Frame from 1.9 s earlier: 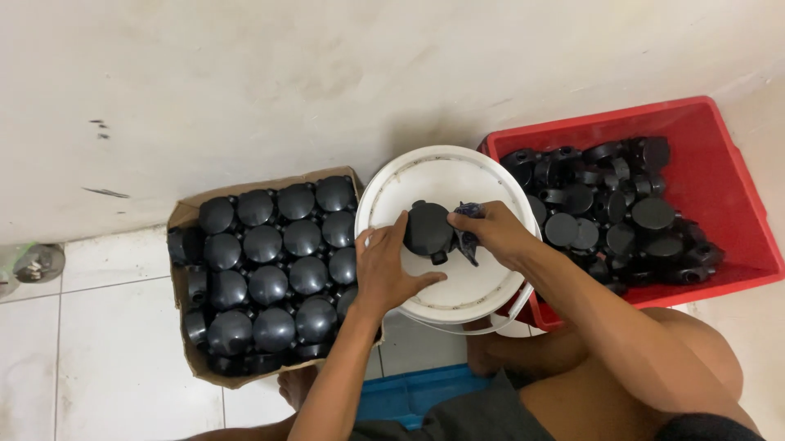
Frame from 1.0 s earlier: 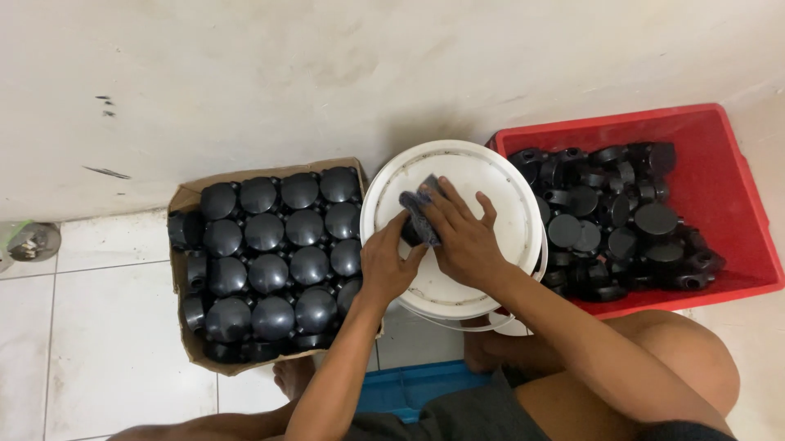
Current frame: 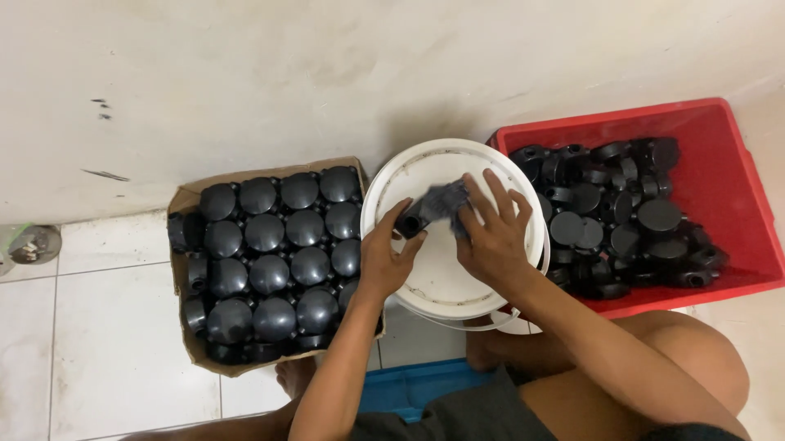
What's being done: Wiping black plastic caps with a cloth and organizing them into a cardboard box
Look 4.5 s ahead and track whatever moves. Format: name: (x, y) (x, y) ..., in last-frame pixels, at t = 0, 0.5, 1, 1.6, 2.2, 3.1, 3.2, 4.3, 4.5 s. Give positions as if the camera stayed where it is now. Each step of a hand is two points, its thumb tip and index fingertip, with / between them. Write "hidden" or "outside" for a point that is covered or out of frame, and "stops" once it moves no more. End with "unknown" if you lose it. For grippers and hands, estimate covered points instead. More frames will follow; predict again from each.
blue patterned cloth: (445, 203) (440, 200) (450, 218) (463, 224) (455, 208) (452, 229) (446, 233) (435, 205) (414, 208)
left hand: (422, 235)/(407, 203) (419, 240)/(407, 200) (423, 241)/(400, 194) (427, 240)/(410, 204) (429, 231)/(403, 216) (427, 229)/(401, 212) (427, 226)/(398, 209) (436, 250)/(416, 194) (442, 259)/(420, 202)
right hand: (459, 214)/(459, 211) (452, 230)/(437, 182) (450, 226)/(441, 206) (436, 230)/(444, 236) (425, 234)/(436, 212) (430, 246)/(426, 239) (426, 252)/(423, 247) (433, 261)/(445, 209) (414, 257)/(411, 213)

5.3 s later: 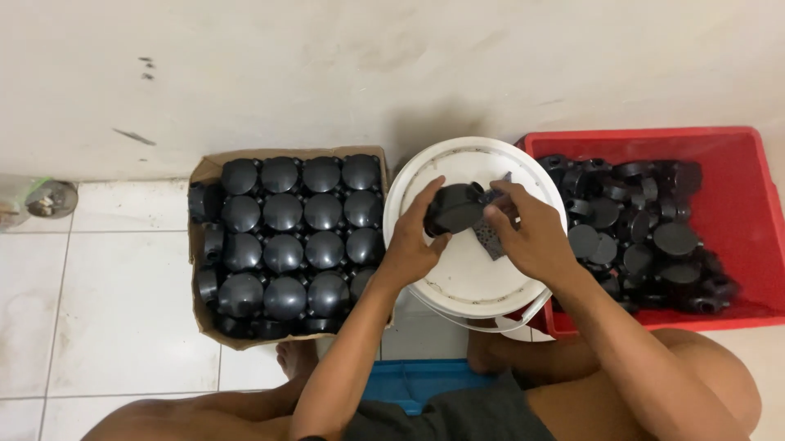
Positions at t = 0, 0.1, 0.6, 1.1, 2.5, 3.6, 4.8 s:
round black plastic cap: (455, 208) (454, 209) (343, 215) (336, 245) hidden hidden hidden
left hand: (446, 233)/(440, 178) (439, 232)/(445, 181) (356, 254)/(325, 183) (333, 277)/(317, 232) (350, 215)/(350, 207) (580, 276)/(560, 270) (573, 264)/(544, 273)
right hand: (487, 208)/(492, 182) (474, 204)/(477, 185) (380, 209)/(375, 189) (365, 230)/(351, 221) (416, 190)/(409, 180) (598, 287)/(590, 281) (546, 284)/(544, 293)

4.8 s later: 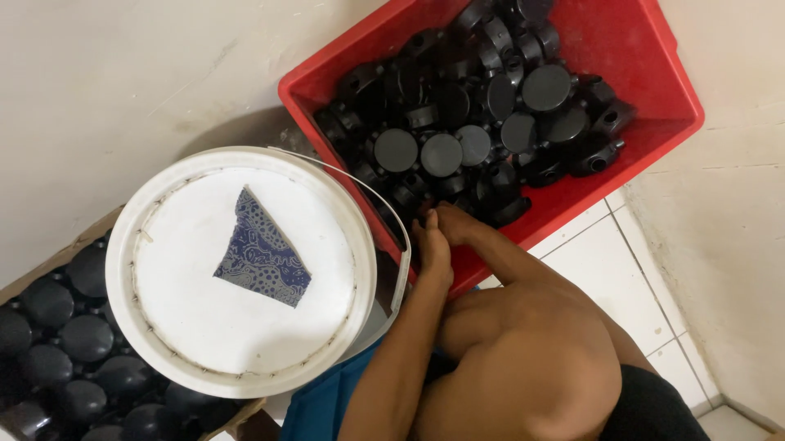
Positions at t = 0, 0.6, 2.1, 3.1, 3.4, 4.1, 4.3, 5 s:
blue patterned cloth: (260, 254) (260, 254) (260, 254) (173, 349) (164, 332) (174, 320) (184, 282) (190, 287)
round black plastic cap: hidden hidden (130, 348) (152, 347) (148, 359) (160, 345) stops
left hand: (427, 205)/(414, 219) (416, 202)/(405, 222) (162, 374)/(96, 306) (181, 367)/(58, 336) (194, 372)/(46, 339) (197, 363)/(77, 317) (201, 369)/(79, 321) (201, 365)/(68, 326)
right hand: (427, 224)/(429, 234) (425, 228)/(419, 207) (183, 372)/(152, 370) (187, 430)/(153, 394) (174, 404)/(127, 368) (194, 404)/(149, 354) (191, 339)/(162, 281) (186, 352)/(155, 297)

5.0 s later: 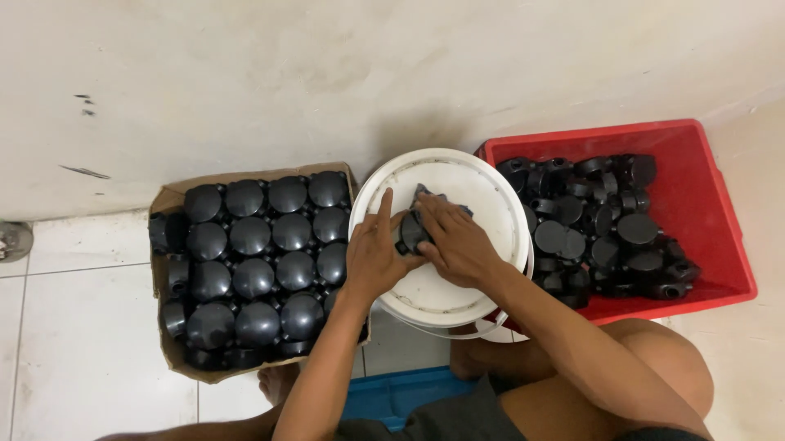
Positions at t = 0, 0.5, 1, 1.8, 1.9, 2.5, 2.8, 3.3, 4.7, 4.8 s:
blue patterned cloth: (434, 211) (427, 216) (452, 240) (446, 227) (454, 216) (449, 246) (476, 221) (460, 214) (405, 196) (404, 193)
round black plastic cap: (416, 232) (413, 230) (423, 230) (421, 231) (421, 229) (419, 228) (419, 227) (414, 230) (399, 225) (399, 224)
left hand: (423, 257)/(388, 190) (418, 254)/(384, 190) (426, 259)/(421, 214) (433, 255)/(420, 211) (433, 254)/(414, 212) (433, 251)/(405, 215) (436, 250)/(401, 207) (431, 250)/(406, 205) (401, 236)/(390, 207) (401, 233)/(391, 206)
right hand: (416, 245)/(415, 205) (411, 270)/(401, 224) (455, 219)/(461, 192) (450, 209)/(450, 194) (460, 206)/(477, 180) (454, 237)/(453, 246) (476, 204)/(465, 206) (457, 215)/(467, 216) (405, 253)/(391, 213) (403, 249)/(390, 208)

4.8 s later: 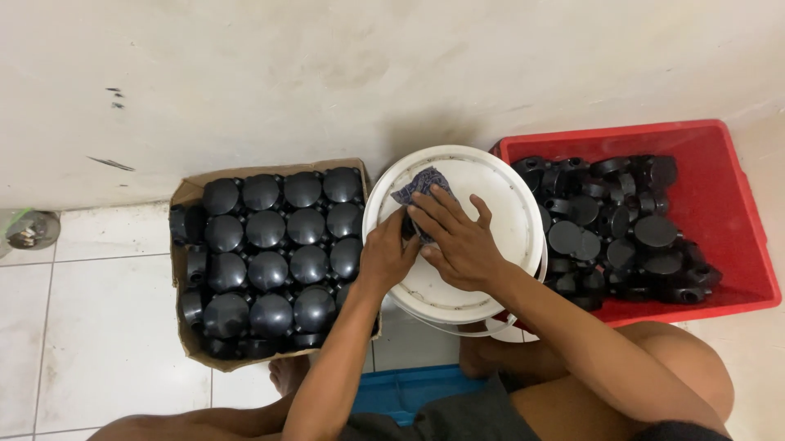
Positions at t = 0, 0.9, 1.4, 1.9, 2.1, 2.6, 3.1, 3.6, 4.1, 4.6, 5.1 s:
blue patterned cloth: (423, 194) (453, 198) (450, 221) (455, 213) (433, 212) (433, 218) (434, 213) (455, 220) (444, 224) (476, 216) (469, 235)
round black plastic cap: (415, 225) (423, 217) (425, 223) (421, 226) (415, 237) (415, 240) (418, 233) (432, 223) (427, 243) (416, 233) (315, 221)
left hand: (417, 234)/(408, 207) (423, 235)/(410, 204) (429, 233)/(418, 205) (432, 236)/(415, 215) (421, 227)/(414, 226) (420, 228)/(414, 232) (428, 240)/(419, 218) (399, 210)/(432, 186) (390, 215)/(441, 207) (447, 255)/(406, 196) (320, 243)/(274, 192)
right hand: (420, 250)/(408, 208) (460, 220)/(446, 192) (448, 236)/(446, 220) (446, 237)/(439, 223) (424, 257)/(412, 227) (413, 268)/(396, 237) (433, 246)/(418, 212) (434, 287)/(421, 236) (432, 286)/(415, 242) (467, 214)/(474, 192) (337, 230)/(348, 200)

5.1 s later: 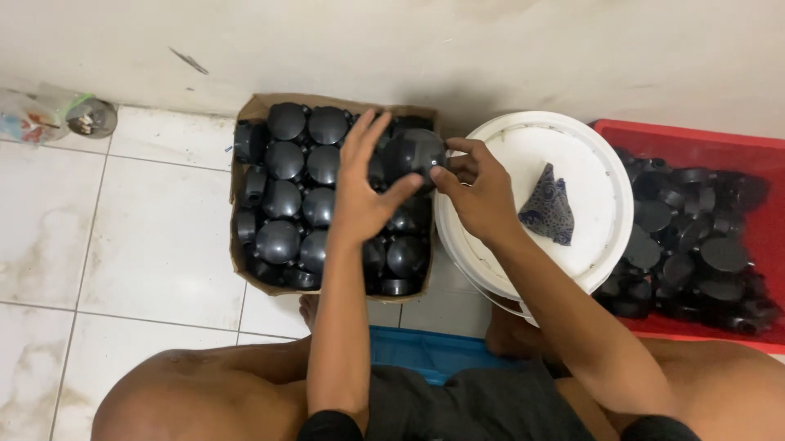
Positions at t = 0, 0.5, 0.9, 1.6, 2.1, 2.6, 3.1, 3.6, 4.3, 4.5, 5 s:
round black plastic cap: (413, 157) (358, 190) (362, 208) (370, 212) stops
round black plastic cap: hidden hidden hidden hidden hidden hidden hidden (630, 277) (720, 212) (617, 193) (524, 180)
left hand: (423, 180)/(386, 115) (341, 198)/(333, 183) (347, 218)/(341, 211) (346, 185)/(342, 173) (581, 211)/(584, 201) (683, 274)/(673, 262) (598, 274)/(565, 268) (616, 277)/(614, 263) (672, 216)/(691, 192) (575, 197)/(584, 171) (488, 180)/(493, 181)
right hand: (436, 171)/(449, 143) (368, 185)/(372, 171) (369, 198)/(369, 186) (400, 162)/(390, 147) (719, 194)/(703, 173) (715, 276)/(708, 267) (635, 270)/(631, 280) (648, 273)/(641, 271) (754, 235)/(758, 215) (658, 212)/(654, 188) (579, 185)/(571, 182)

